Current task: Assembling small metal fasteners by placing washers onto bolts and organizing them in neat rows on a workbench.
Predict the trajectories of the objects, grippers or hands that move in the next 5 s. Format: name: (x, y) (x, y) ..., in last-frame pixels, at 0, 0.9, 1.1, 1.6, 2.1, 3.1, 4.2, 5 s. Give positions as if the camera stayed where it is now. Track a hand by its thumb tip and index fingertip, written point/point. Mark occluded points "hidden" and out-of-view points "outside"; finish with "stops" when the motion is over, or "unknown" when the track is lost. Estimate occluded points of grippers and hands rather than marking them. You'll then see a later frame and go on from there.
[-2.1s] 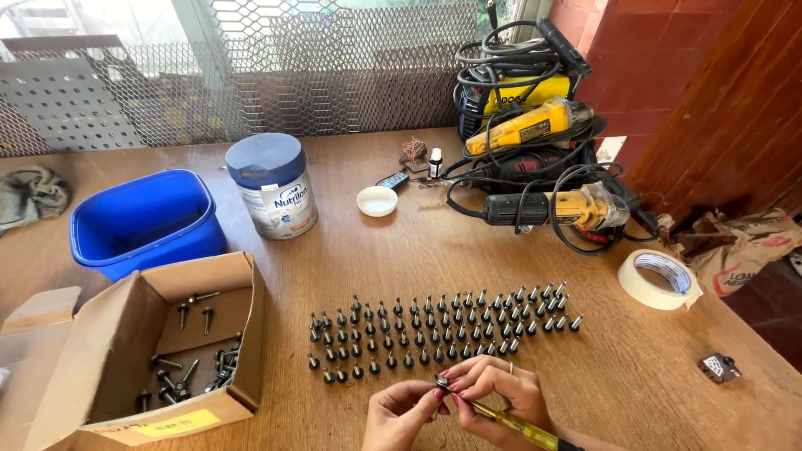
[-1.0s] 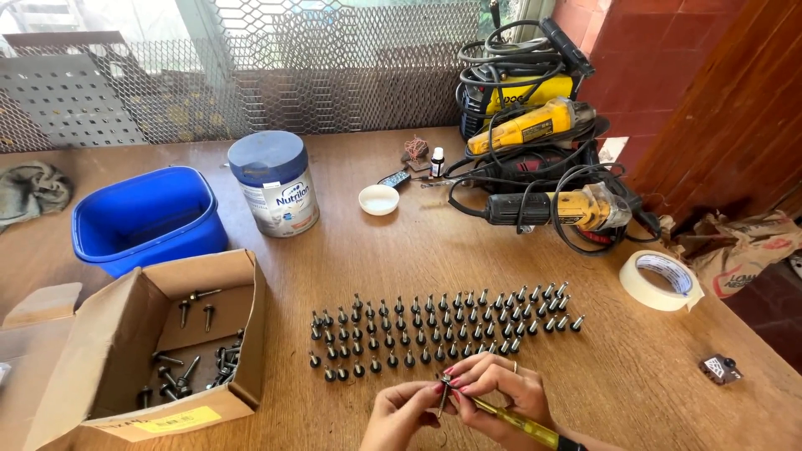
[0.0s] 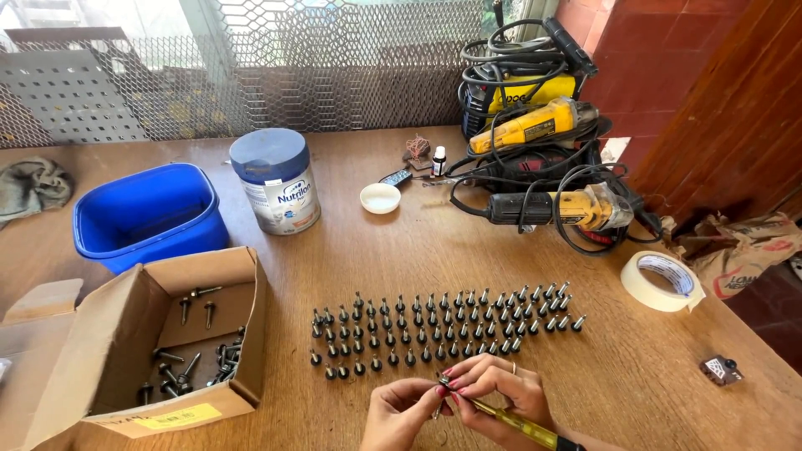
yellow screwdriver with black and red cap: (513, 420) (513, 419) (514, 421) (510, 423) (507, 425) (514, 419) (527, 357) (504, 359)
left hand: (445, 389)/(450, 392) (439, 387)/(451, 393) (441, 388)/(449, 394) (447, 391)/(450, 393) (445, 394)/(447, 399) (448, 392)/(452, 386) (440, 380)/(449, 382) (433, 377)/(449, 380)
right hand: (452, 397)/(468, 402) (453, 396)/(466, 400) (452, 396)/(469, 403) (448, 397)/(461, 403) (448, 399)/(459, 404) (450, 393)/(463, 398) (472, 355)/(472, 350) (457, 376)/(450, 369)

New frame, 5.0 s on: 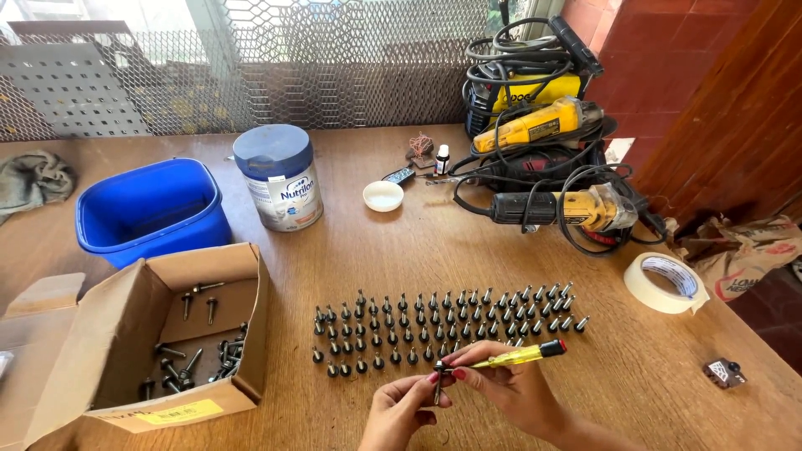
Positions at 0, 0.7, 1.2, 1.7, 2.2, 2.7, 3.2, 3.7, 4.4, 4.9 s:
left hand: (435, 375)/(450, 379) (442, 385)/(460, 387) (440, 386)/(460, 391) (449, 389)/(457, 393) (443, 388)/(462, 388) (455, 392)/(460, 395) (452, 392)/(460, 396) (445, 389)/(463, 393) stops

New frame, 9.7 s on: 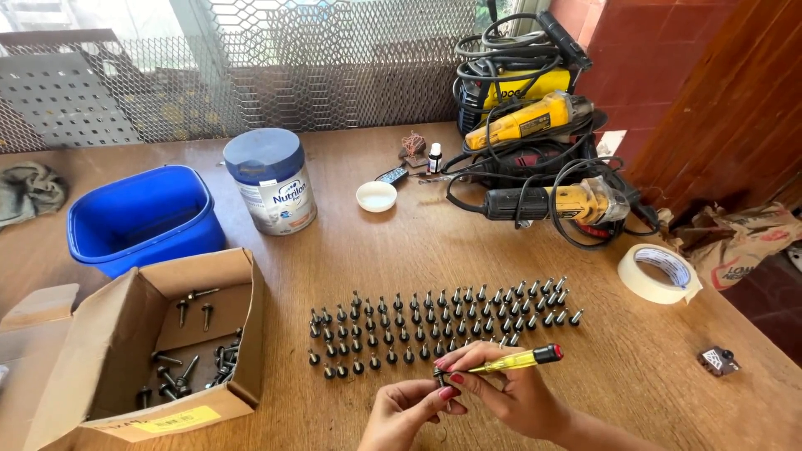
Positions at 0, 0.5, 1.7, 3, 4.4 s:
metal bolt with washer: (442, 382) (444, 383) (442, 383) (447, 374) (433, 364)
yellow screwdriver with black and red cap: (505, 363) (506, 364) (509, 363) (478, 389) (496, 390)
left hand: (450, 391)/(461, 390) (451, 390)/(463, 390) (440, 388)/(459, 392) (452, 386)/(447, 379) (443, 379)/(441, 367)
right hand: (457, 379)/(451, 377) (456, 379)/(453, 377) (462, 377)/(456, 374) (441, 386)/(439, 363) (449, 383)/(459, 357)

